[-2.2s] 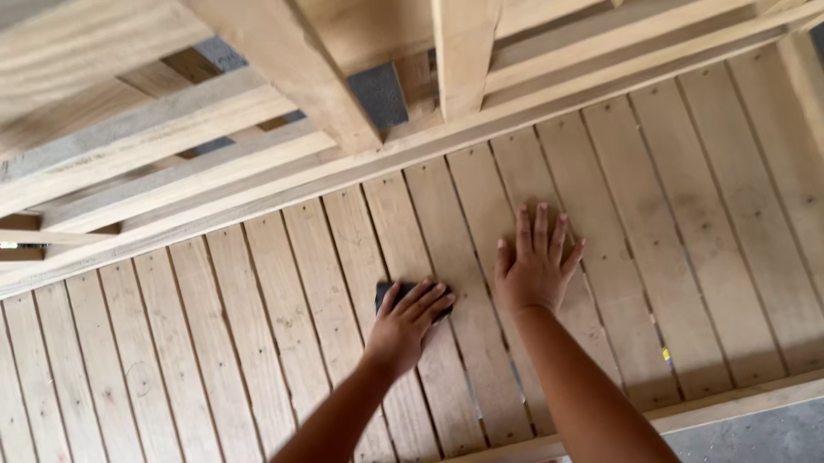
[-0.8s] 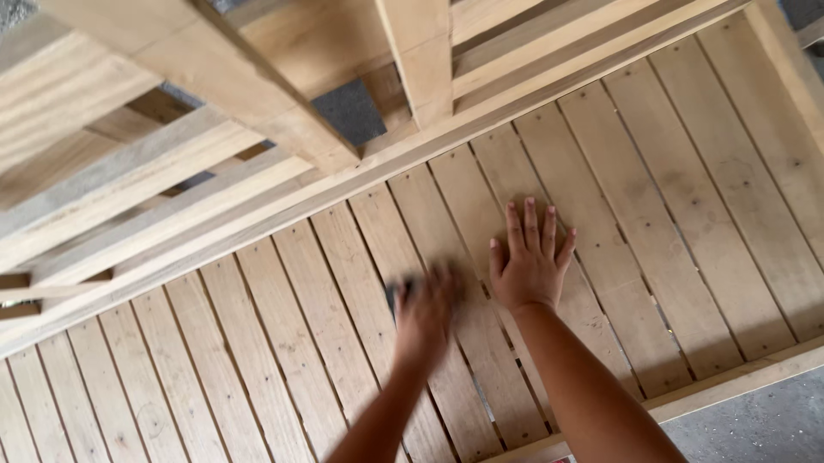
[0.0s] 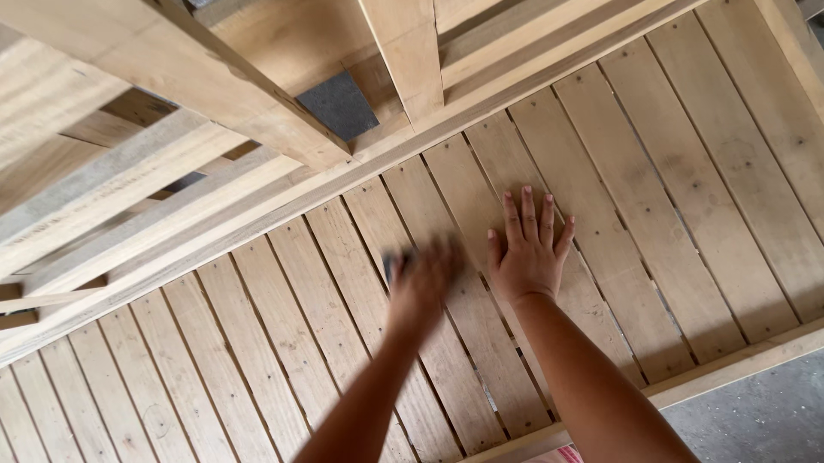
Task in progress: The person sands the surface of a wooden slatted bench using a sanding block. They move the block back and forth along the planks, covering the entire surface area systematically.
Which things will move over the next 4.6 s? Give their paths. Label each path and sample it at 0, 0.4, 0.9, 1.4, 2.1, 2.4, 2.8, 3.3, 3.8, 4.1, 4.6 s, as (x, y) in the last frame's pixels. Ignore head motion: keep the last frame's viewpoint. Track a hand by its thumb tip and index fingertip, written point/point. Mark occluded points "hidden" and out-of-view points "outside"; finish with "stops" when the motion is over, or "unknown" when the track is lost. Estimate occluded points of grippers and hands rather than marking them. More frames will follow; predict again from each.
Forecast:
dark sanding block: (415, 268) (430, 328) (393, 281) (357, 227) (377, 304) (344, 218) (398, 307) (421, 335) (427, 218) (464, 341) (483, 284)
left hand: (422, 279)/(464, 250) (455, 345)/(476, 310) (406, 299)/(429, 262) (388, 233)/(389, 200) (405, 312)/(406, 278) (374, 219)/(370, 194) (421, 322)/(440, 287) (454, 340)/(464, 311) (453, 237)/(469, 200) (485, 363)/(506, 336) (506, 310)/(529, 272)
right hand: (493, 232)/(510, 192) (492, 226)/(509, 187) (493, 225)/(510, 185) (493, 223)/(511, 182) (494, 221)/(511, 181) (497, 223)/(514, 183) (497, 221)/(514, 180) (496, 222)/(514, 183) (512, 225)/(520, 189) (547, 249)/(539, 218) (603, 304)/(593, 265)

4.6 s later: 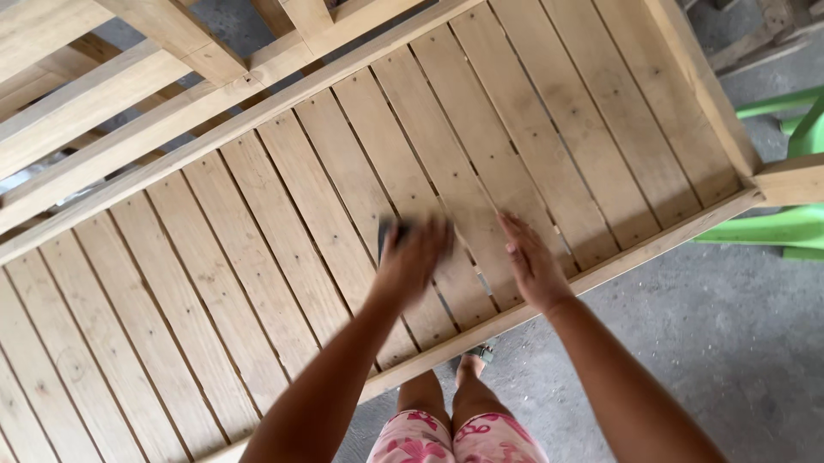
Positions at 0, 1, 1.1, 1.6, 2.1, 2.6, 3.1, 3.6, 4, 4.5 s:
dark sanding block: (407, 239) (414, 310) (423, 299) (398, 325) (391, 325) (377, 303) (369, 233) (394, 274) (390, 266) (343, 200)
left hand: (429, 263)/(448, 226) (436, 342)/(456, 320) (447, 333)/(466, 311) (420, 353)/(440, 331) (416, 355)/(433, 333) (402, 337)/(419, 314) (393, 244)/(402, 208) (414, 296)/(437, 272) (407, 280)/(431, 248) (368, 204)/(370, 175)
right hand: (508, 245)/(501, 213) (524, 232)/(520, 204) (521, 237)/(519, 209) (495, 254)/(504, 222) (479, 247)/(483, 219) (490, 244)/(487, 217) (468, 250)/(467, 219) (444, 237)/(442, 204) (442, 243)/(444, 206) (439, 242)/(442, 203)

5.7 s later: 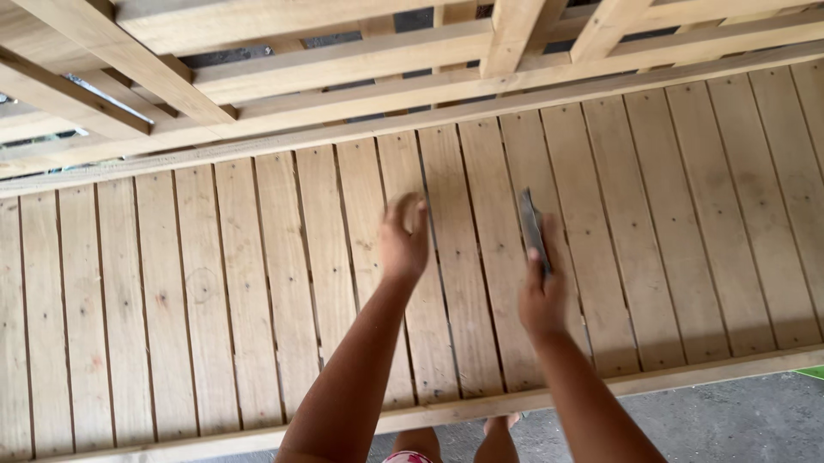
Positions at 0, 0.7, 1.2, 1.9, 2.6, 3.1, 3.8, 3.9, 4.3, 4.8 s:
dark sanding block: (533, 233) (466, 255) (469, 276) (470, 221) (455, 168) (437, 227) (416, 196) (412, 171) (426, 267) (435, 294)
left hand: (423, 205)/(411, 197) (413, 227)/(387, 197) (413, 229)/(386, 199) (412, 230)/(386, 200) (411, 230)/(386, 201) (408, 236)/(390, 203) (349, 215)/(330, 187) stops
right hand: (531, 249)/(546, 217) (445, 279)/(443, 243) (452, 299)/(444, 261) (447, 242)/(446, 207) (435, 193)/(433, 163) (420, 258)/(412, 219) (400, 222)/(393, 189) (396, 202)/(390, 170) (409, 294)/(399, 255) (416, 319)/(407, 280)

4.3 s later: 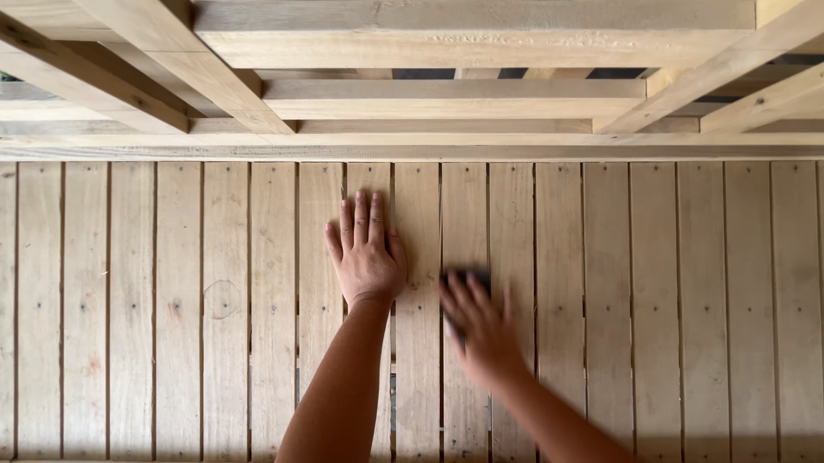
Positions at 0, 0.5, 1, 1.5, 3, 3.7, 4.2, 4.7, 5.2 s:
dark sanding block: (466, 300) (472, 331) (471, 339) (469, 288) (474, 376) (444, 266) (428, 338) (430, 274) (446, 213)
left hand: (391, 228)/(375, 193) (393, 225)/(376, 189) (392, 225)/(375, 189) (393, 228)/(376, 190) (462, 383)/(452, 381) (475, 297)/(493, 263) (430, 356)/(469, 353) (448, 279)/(458, 275) (471, 205)/(475, 188)
right hand: (443, 325)/(438, 282) (446, 353)/(444, 310) (445, 366)/(445, 319) (440, 314)/(445, 270) (473, 379)/(480, 357) (531, 301)/(543, 265) (529, 305)/(548, 269) (541, 309)/(559, 273) (566, 314)/(580, 281)

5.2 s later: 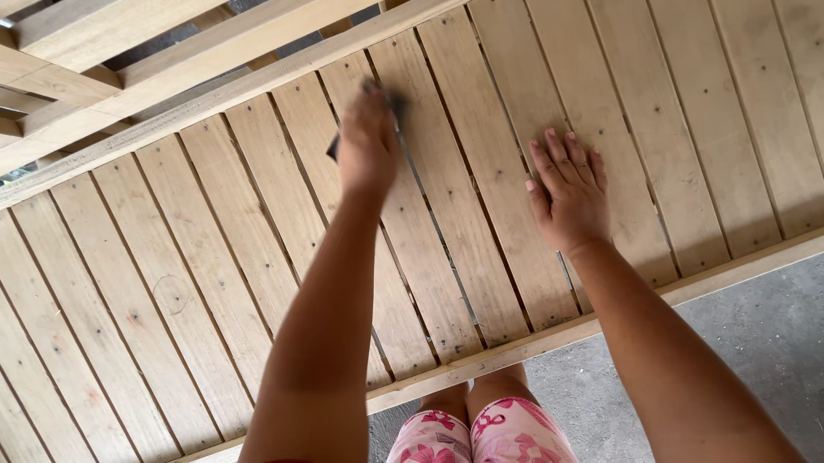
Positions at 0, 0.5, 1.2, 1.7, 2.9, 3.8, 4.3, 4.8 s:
dark sanding block: (366, 126) (450, 216) (490, 233) (447, 132) (338, 252) (374, 262) (341, 168) (336, 170)
left hand: (388, 108)/(383, 86) (467, 238)/(491, 214) (501, 251)/(519, 217) (484, 156)/(484, 111) (368, 265)/(378, 225) (390, 261)/(402, 227) (333, 155)/(320, 112) (378, 170)/(351, 131)
right hand: (531, 182)/(534, 143) (532, 177)/(532, 138) (546, 172)/(536, 136) (546, 173)/(535, 137) (459, 168)/(476, 122) (411, 163)/(431, 112) stops

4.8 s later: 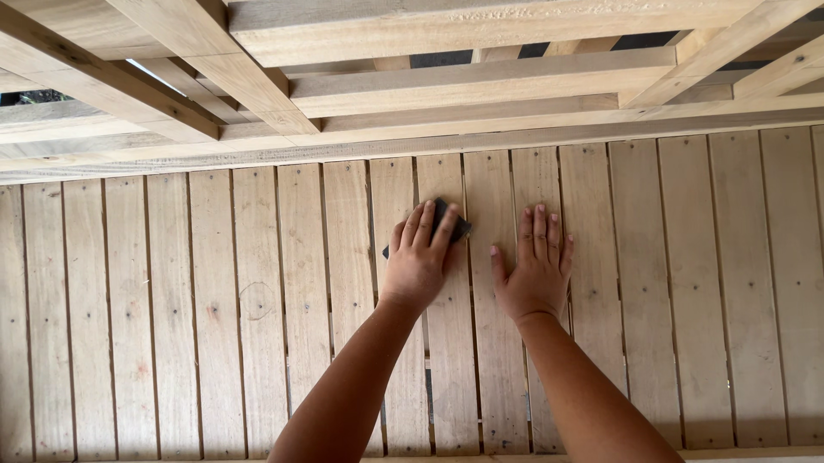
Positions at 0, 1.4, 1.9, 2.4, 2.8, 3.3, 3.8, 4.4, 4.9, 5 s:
dark sanding block: (429, 233) (417, 323) (421, 298) (425, 248) (419, 187) (404, 206) (420, 317) (430, 402) (414, 262) (426, 376)
left hand: (466, 245)/(455, 205) (456, 316)/(454, 283) (454, 300)/(457, 267) (456, 263)/(460, 227) (453, 205)/(452, 177) (440, 217)/(440, 189) (437, 331)/(461, 302) (444, 420)/(470, 406) (441, 279)/(460, 250) (441, 390)/(470, 362)
right hand: (498, 247)/(530, 209) (490, 248)/(523, 208) (491, 250)/(513, 210) (492, 252)/(515, 211) (494, 251)/(517, 212) (492, 251)/(515, 212) stops

